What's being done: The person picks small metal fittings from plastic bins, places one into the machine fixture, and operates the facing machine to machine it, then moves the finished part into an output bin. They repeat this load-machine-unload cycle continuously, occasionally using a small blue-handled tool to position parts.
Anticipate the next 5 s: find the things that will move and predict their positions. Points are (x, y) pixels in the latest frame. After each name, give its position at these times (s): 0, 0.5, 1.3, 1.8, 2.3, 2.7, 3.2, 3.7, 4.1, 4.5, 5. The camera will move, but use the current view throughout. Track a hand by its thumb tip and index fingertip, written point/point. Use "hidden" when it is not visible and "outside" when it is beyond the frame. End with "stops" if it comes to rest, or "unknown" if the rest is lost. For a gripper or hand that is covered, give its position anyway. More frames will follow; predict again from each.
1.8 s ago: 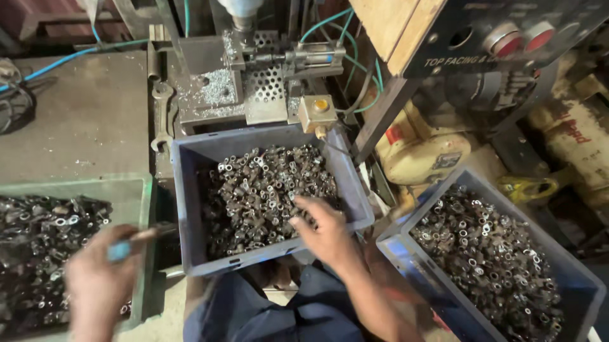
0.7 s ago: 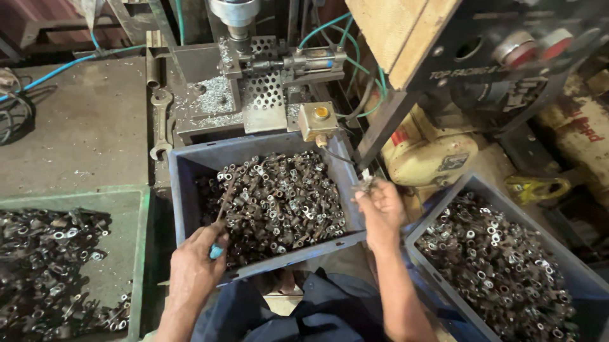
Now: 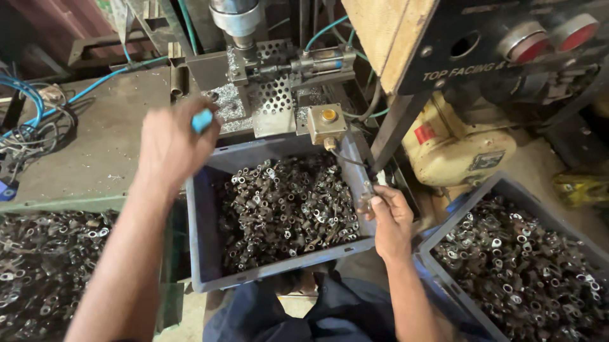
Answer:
blue-handled metal rod tool: (203, 119) (250, 77) (218, 186) (221, 187) (221, 182) (201, 175) (99, 211) (107, 208) (215, 251) (259, 219) (220, 219)
small metal fitting: (366, 199) (370, 197) (315, 144) (268, 74) (253, 71) stops
small metal fitting: hidden hidden hidden hidden hidden hidden hidden hidden (225, 229) (327, 215) (379, 195)
left hand: (216, 120)/(214, 112) (232, 78)/(233, 81) (228, 183)/(226, 173) (228, 184)/(226, 174) (227, 182)/(224, 170) (210, 177)/(204, 165) (104, 238)/(106, 226) (108, 242)/(112, 236) (219, 241)/(216, 230) (261, 262)/(265, 238) (239, 238)/(236, 230)
right hand: (376, 199)/(375, 190) (381, 197)/(379, 192) (332, 147)/(326, 136) (278, 69)/(279, 68) (284, 95)/(292, 78) (311, 128)/(320, 104) (351, 210)/(365, 187) (342, 212)/(350, 196) (297, 237)/(287, 230) (330, 217)/(327, 207) (374, 200)/(383, 192)

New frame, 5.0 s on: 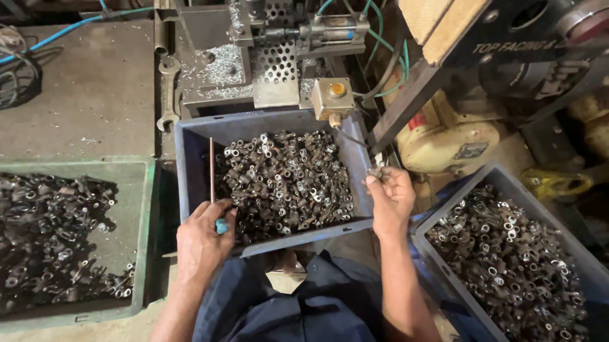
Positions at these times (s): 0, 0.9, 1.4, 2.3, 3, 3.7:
blue-handled metal rod tool: (213, 188) (266, 136) (279, 134) (242, 103) (203, 86) (215, 168)
small metal fitting: (376, 174) (375, 174) (373, 174) (365, 170) (364, 170) (271, 41)
left hand: (232, 210)/(230, 201) (249, 154)/(259, 147) (263, 145)/(272, 142) (246, 111)/(241, 91) (221, 96)/(217, 90) (221, 164)/(220, 155)
right hand: (371, 178)/(380, 170) (365, 182)/(375, 173) (365, 183)/(374, 171) (362, 176)/(365, 169) (365, 174)/(367, 168) (282, 43)/(285, 43)

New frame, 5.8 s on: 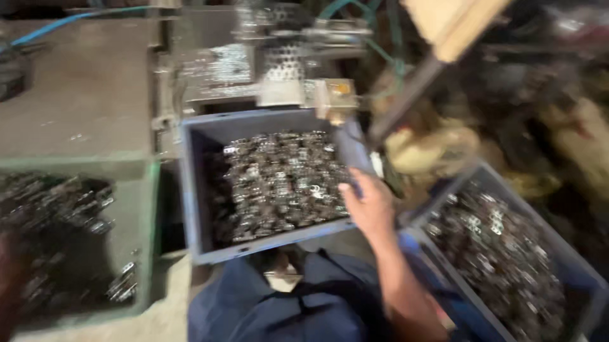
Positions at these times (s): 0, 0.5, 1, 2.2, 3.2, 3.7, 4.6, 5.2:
blue-handled metal rod tool: hidden hidden hidden (274, 134) (260, 37) (196, 72) (217, 152) (217, 150)
small metal fitting: hidden hidden hidden (351, 183) (339, 187) (344, 185) (275, 40) (267, 32)
right hand: (343, 185)/(352, 168) (344, 187)/(350, 171) (343, 184)/(349, 170) (344, 192)/(343, 175) (339, 199)/(336, 189) (340, 187)/(337, 178) (284, 37)/(285, 39) (332, 97)/(343, 85)

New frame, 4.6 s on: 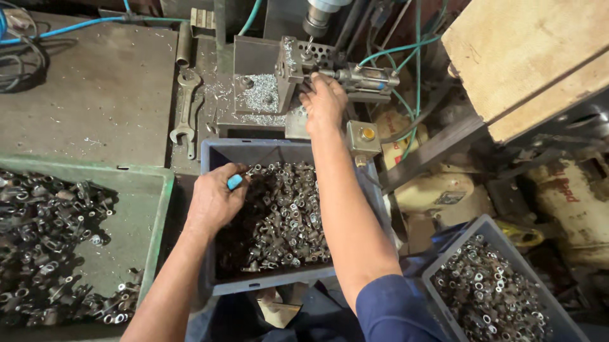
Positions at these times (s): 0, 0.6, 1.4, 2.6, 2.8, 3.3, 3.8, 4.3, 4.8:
blue-handled metal rod tool: (237, 180) (237, 177) outside (254, 198) (308, 212) (268, 218) (254, 222) (257, 151) (299, 83)
small metal fitting: hidden hidden hidden (280, 240) (331, 260) (348, 237) (389, 219) stops
left hand: (246, 177)/(244, 168) (246, 177)/(244, 166) (13, 257)/(7, 245) (258, 236)/(261, 234) (318, 247)/(317, 241) (280, 249)/(276, 240) (249, 257)/(251, 224) (267, 153)/(267, 143) (285, 83)/(281, 80)
right hand: (316, 75)/(316, 77) (359, 141)/(370, 131) (358, 230)/(367, 218) (296, 261)/(302, 231) (303, 255)/(309, 237) (334, 240)/(337, 226) (378, 222)/(383, 213) (372, 221)/(374, 216) (373, 225)/(375, 219)

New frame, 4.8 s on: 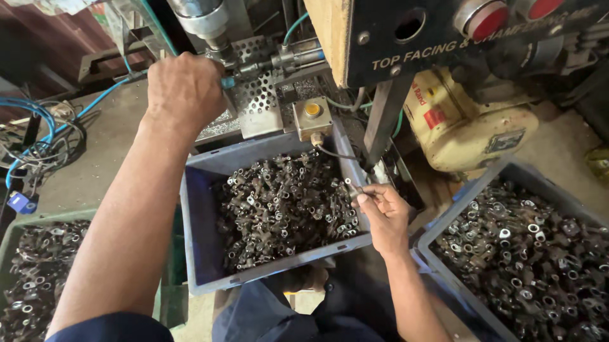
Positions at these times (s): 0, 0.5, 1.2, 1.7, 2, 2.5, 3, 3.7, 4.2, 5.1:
blue-handled metal rod tool: (226, 82) (228, 79) (215, 188) (219, 188) (218, 187) (219, 187) (158, 212) (107, 267) (102, 260) (231, 217)
small metal fitting: (355, 189) (352, 189) (266, 130) (254, 73) (245, 73) (227, 71) stops
left hand: (210, 87)/(209, 86) (218, 90)/(216, 83) (222, 187)/(219, 177) (223, 188)/(221, 176) (222, 187)/(220, 175) (223, 186)/(221, 176) (169, 209)/(162, 196) (116, 288)/(117, 293) (123, 283)/(117, 287) (252, 243)/(249, 238)
right hand: (361, 197)/(363, 190) (362, 197)/(363, 190) (292, 127)/(290, 123) (272, 65)/(277, 68) (261, 66)/(263, 64) (312, 114)/(321, 103) (333, 192)/(343, 163) (341, 210)/(347, 193) (340, 210)/(345, 194) (332, 207)/(327, 193)

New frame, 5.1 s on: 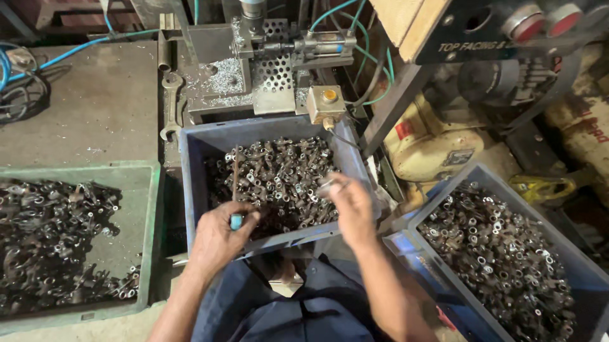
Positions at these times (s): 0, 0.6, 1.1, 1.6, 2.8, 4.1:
blue-handled metal rod tool: (235, 190) (223, 185) (229, 191) (236, 59) (220, 167) (225, 166)
small metal fitting: (326, 188) (363, 172) (355, 170) (352, 172) (294, 112) (259, 45)
left hand: (255, 217)/(250, 213) (228, 213)/(221, 180) (231, 199)/(228, 185) (226, 68)/(233, 58) (222, 168)/(223, 157) (226, 167)/(225, 155)
right hand: (334, 189)/(329, 177) (357, 182)/(365, 170) (352, 181)/(359, 167) (353, 180)/(354, 173) (308, 118)/(306, 111) (316, 107)/(326, 90)

